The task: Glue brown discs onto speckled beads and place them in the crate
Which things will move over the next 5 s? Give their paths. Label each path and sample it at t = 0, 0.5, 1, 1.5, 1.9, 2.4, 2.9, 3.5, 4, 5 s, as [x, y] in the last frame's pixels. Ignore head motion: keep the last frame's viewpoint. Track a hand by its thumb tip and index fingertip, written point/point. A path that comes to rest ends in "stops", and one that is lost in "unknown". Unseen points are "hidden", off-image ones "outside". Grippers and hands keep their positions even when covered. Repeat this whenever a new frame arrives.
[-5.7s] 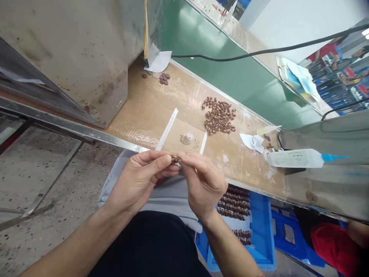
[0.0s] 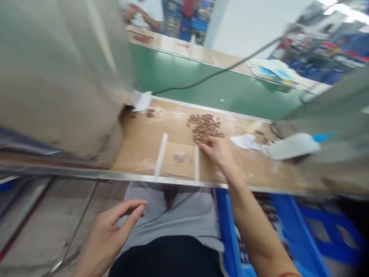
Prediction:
brown speckled bead: hidden hidden hidden hidden hidden [186, 153] [180, 157] [179, 156] [176, 156] [181, 159]
small brown disc: hidden hidden hidden hidden [161, 179] [160, 167] stops
left hand: [143, 206]/[144, 204] [17, 119]/[29, 118] unknown
right hand: [203, 145]/[206, 149] [203, 149]/[205, 148] [201, 155]/[200, 153] [206, 158]/[204, 157] [207, 162]/[202, 161] [191, 153]/[187, 152] [186, 155]/[180, 157] [185, 155]/[178, 156] [182, 154]/[177, 156] [187, 157]/[181, 158]

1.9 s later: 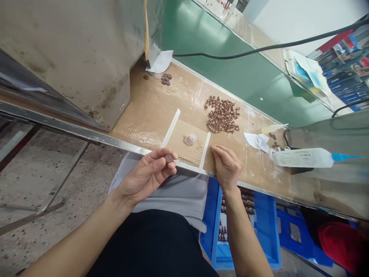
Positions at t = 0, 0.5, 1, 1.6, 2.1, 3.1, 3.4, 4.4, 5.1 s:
brown speckled bead: hidden [202, 136] [192, 138] [192, 138] [188, 137] [193, 142] [201, 143] [186, 157] [183, 158]
small brown disc: [169, 158] [169, 145] [169, 146] [169, 147] [168, 146] [169, 147] [171, 150] [178, 159] [177, 159]
left hand: [166, 160]/[168, 152] [168, 146]/[167, 140] [169, 147]/[169, 141] [169, 148]/[169, 141] [168, 148]/[168, 142] [168, 147]/[169, 141] [170, 150]/[171, 145] [179, 159]/[176, 155] [178, 157]/[175, 154]
right hand: [216, 151]/[210, 149] [208, 138]/[203, 135] [199, 139]/[192, 139] [199, 139]/[191, 138] [196, 136]/[189, 137] [200, 141]/[193, 141] [208, 146]/[204, 143] [192, 157]/[191, 155] [191, 158]/[189, 156]

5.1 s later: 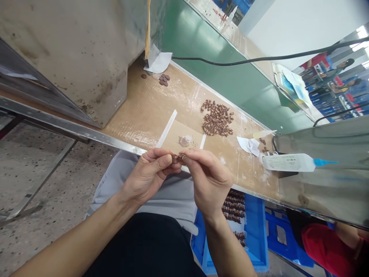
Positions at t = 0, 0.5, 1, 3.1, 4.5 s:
brown speckled bead: [179, 158] [181, 159] [187, 159] [252, 220] hidden
small brown disc: [174, 158] [176, 159] [182, 159] [251, 222] hidden
left hand: [174, 157]/[172, 154] [176, 157]/[173, 155] [183, 158]/[178, 156] unknown
right hand: [187, 158]/[186, 155] [188, 160]/[186, 159] [193, 163]/[190, 160] [247, 217]/[251, 218] [270, 211]/[265, 210]

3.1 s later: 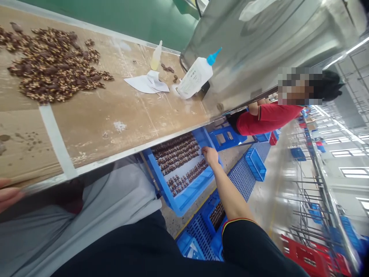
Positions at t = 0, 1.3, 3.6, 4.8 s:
brown speckled bead: hidden hidden outside [28, 146]
right hand: [199, 151]/[202, 150] [204, 138]/[203, 139] outside [35, 153]/[32, 147]

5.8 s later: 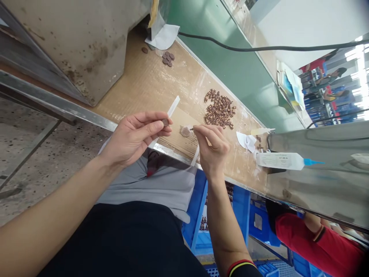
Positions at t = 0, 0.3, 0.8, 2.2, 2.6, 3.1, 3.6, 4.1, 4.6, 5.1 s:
brown speckled bead: [191, 129] [191, 129] [194, 127] [197, 129] [198, 136] [197, 142] [193, 144] [190, 145] [193, 149] [197, 151]
small brown disc: [165, 122] [165, 122] [166, 123] [168, 130] [175, 138] [182, 146] [182, 147] [182, 147] [186, 149] [189, 151]
left hand: [167, 125]/[168, 117] [166, 125]/[168, 118] [167, 125]/[168, 117] [168, 131]/[170, 125] [176, 137]/[177, 132] [183, 146]/[181, 140] [183, 146]/[179, 142] [185, 146]/[179, 142] [188, 149]/[182, 144] [193, 151]/[186, 148]
right hand: [200, 130]/[192, 129] [199, 130]/[191, 130] [202, 127]/[196, 126] [206, 132]/[200, 130] [203, 140]/[204, 135] [200, 144]/[203, 139] [196, 146]/[199, 141] [195, 146]/[196, 141] [198, 152]/[201, 149] [200, 156]/[206, 153]

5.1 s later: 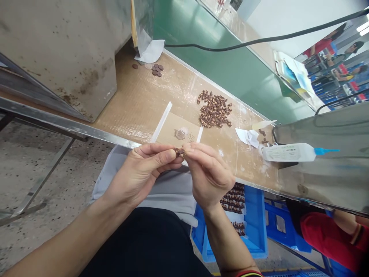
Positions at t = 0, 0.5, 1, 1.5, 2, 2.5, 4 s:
brown speckled bead: [180, 152] [187, 152] [189, 153] [186, 154] [193, 147] [219, 143] [212, 161]
small brown disc: [176, 152] [181, 151] [183, 153] [181, 153] [191, 147] [218, 144] [208, 159]
left hand: [178, 152]/[174, 150] [181, 151]/[179, 149] [183, 152]/[181, 150] [183, 151]/[179, 151] [183, 149]/[192, 145] [177, 145]/[183, 143] [205, 168]/[201, 154]
right hand: [187, 156]/[186, 152] [194, 154]/[191, 150] [195, 156]/[194, 152] [195, 156]/[191, 154] [199, 152]/[197, 148] [225, 144]/[220, 142] [219, 163]/[224, 159]

